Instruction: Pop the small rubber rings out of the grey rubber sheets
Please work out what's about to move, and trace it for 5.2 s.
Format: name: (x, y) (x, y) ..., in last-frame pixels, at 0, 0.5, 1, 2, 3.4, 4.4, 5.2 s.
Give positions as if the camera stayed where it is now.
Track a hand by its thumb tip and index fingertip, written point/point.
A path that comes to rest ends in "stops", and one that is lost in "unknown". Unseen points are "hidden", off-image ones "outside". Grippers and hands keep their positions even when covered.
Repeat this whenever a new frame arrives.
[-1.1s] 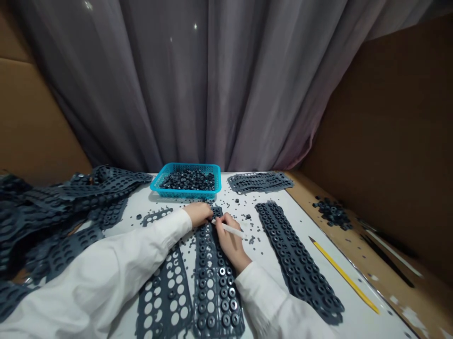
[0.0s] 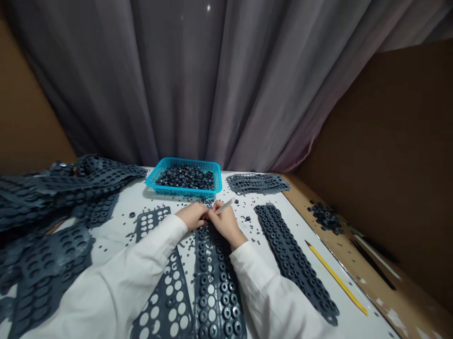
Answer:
white pen-like tool: (223, 207) (231, 216) (238, 215) (234, 212) (233, 206) (222, 201) (227, 202)
left hand: (205, 222)/(206, 221) (208, 217)/(207, 219) (202, 200)/(201, 203) (196, 201)/(196, 204) (200, 199)/(202, 198) (206, 209)/(207, 211) (202, 191)/(204, 197)

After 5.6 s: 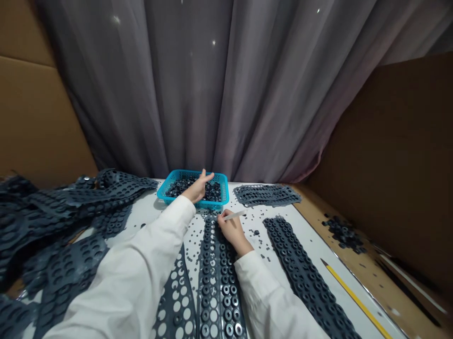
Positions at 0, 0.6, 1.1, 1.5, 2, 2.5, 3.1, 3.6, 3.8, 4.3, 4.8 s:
left hand: (213, 172)/(212, 171) (206, 221)/(213, 217) (207, 220)/(212, 223) (205, 214)/(207, 214) (205, 224)/(208, 222) (208, 222)/(208, 224) (209, 227)/(211, 227) (208, 221)/(208, 224) (208, 221)/(208, 223) (207, 230)/(208, 228) (208, 232)/(208, 231)

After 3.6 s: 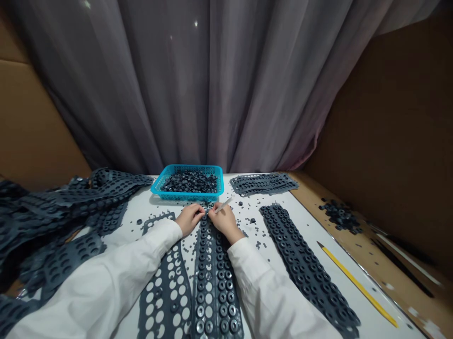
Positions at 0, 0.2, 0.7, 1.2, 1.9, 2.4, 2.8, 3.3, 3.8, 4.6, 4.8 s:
white pen-like tool: (222, 205) (222, 206) (226, 208) (222, 209) (227, 207) (225, 209) (226, 208) (223, 209) (229, 207) (221, 215) (220, 215)
left hand: (203, 214)/(204, 216) (204, 213)/(204, 215) (202, 222)/(204, 220) (204, 224)/(204, 223) (193, 206)/(193, 207) (204, 216)/(203, 216) (204, 222)/(206, 221) (205, 226)/(205, 227) (197, 211)/(195, 212) (204, 234)/(203, 233) (202, 222)/(201, 223)
right hand: (212, 211)/(211, 214) (212, 211)/(212, 214) (213, 210)/(213, 216) (210, 213)/(211, 217) (212, 213)/(213, 217) (212, 215)/(212, 220) (211, 214)/(212, 220) (212, 216)/(212, 221) (212, 215)/(213, 219) (208, 221)/(211, 225) (209, 222)/(210, 226)

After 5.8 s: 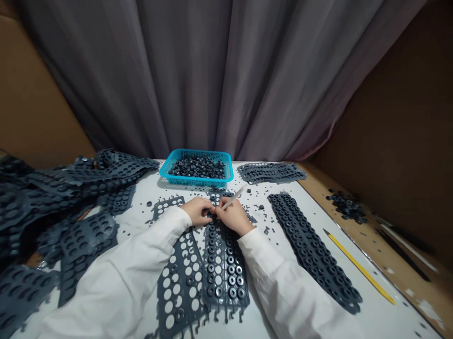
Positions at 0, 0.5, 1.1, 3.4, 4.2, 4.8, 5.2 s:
white pen-like tool: (231, 200) (232, 200) (241, 216) (239, 215) (238, 222) stops
left hand: (211, 220)/(212, 218) (206, 200)/(203, 200) (204, 216)/(207, 215) (216, 157)/(219, 155) (211, 229)/(214, 226) (210, 228)/(212, 228) (203, 204)/(201, 204)
right hand: (219, 208)/(220, 212) (218, 209)/(220, 213) (220, 213)/(223, 220) (221, 216)/(225, 221) (222, 219)/(225, 227) (221, 221)/(223, 227) (221, 223)/(223, 229)

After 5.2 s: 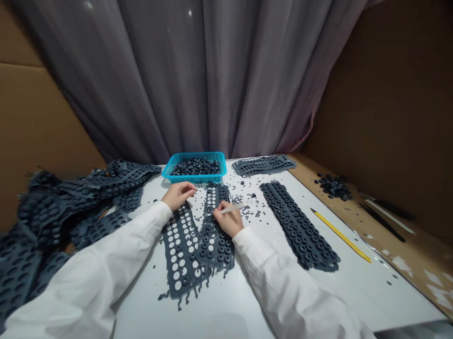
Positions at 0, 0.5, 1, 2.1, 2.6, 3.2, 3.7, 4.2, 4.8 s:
white pen-like tool: (231, 208) (246, 248) (269, 301) (249, 266) (335, 174) (300, 167) (234, 214) stops
small black rubber ring: hidden (196, 206) (194, 215) (211, 227) hidden hidden hidden hidden hidden
left hand: (199, 195)/(198, 196) (195, 203)/(199, 208) (194, 206)/(195, 222) (214, 231)/(211, 230) (205, 219)/(205, 217) (204, 225)/(207, 219) (204, 225)/(213, 222) (207, 225)/(211, 225) (199, 205)/(199, 206)
right hand: (217, 210)/(219, 215) (211, 238)/(211, 237) (224, 270)/(221, 272) (213, 232)/(230, 228) (331, 170)/(343, 166) (273, 158)/(261, 164) (219, 213)/(222, 221) (218, 216)/(220, 223) (218, 217)/(220, 223)

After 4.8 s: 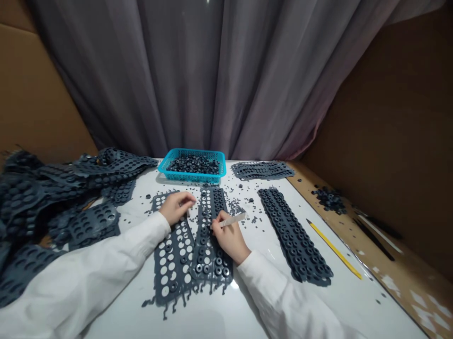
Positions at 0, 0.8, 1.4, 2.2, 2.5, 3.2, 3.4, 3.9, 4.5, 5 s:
white pen-like tool: (231, 220) (234, 224) (233, 226) (219, 244) (269, 212) (303, 196) (314, 191) (238, 221) (232, 232) (232, 235)
left hand: (195, 206)/(195, 206) (202, 235)/(207, 230) (200, 213)/(198, 215) (205, 218)/(207, 228) (208, 218)/(213, 224) (194, 214)/(195, 213) (203, 223)/(205, 219) (197, 234)/(206, 230) (200, 241)/(205, 241) (203, 236)/(204, 241)
right hand: (214, 220)/(216, 227) (214, 225)/(220, 230) (216, 227)/(222, 232) (210, 227)/(218, 224) (256, 199)/(268, 198) unknown

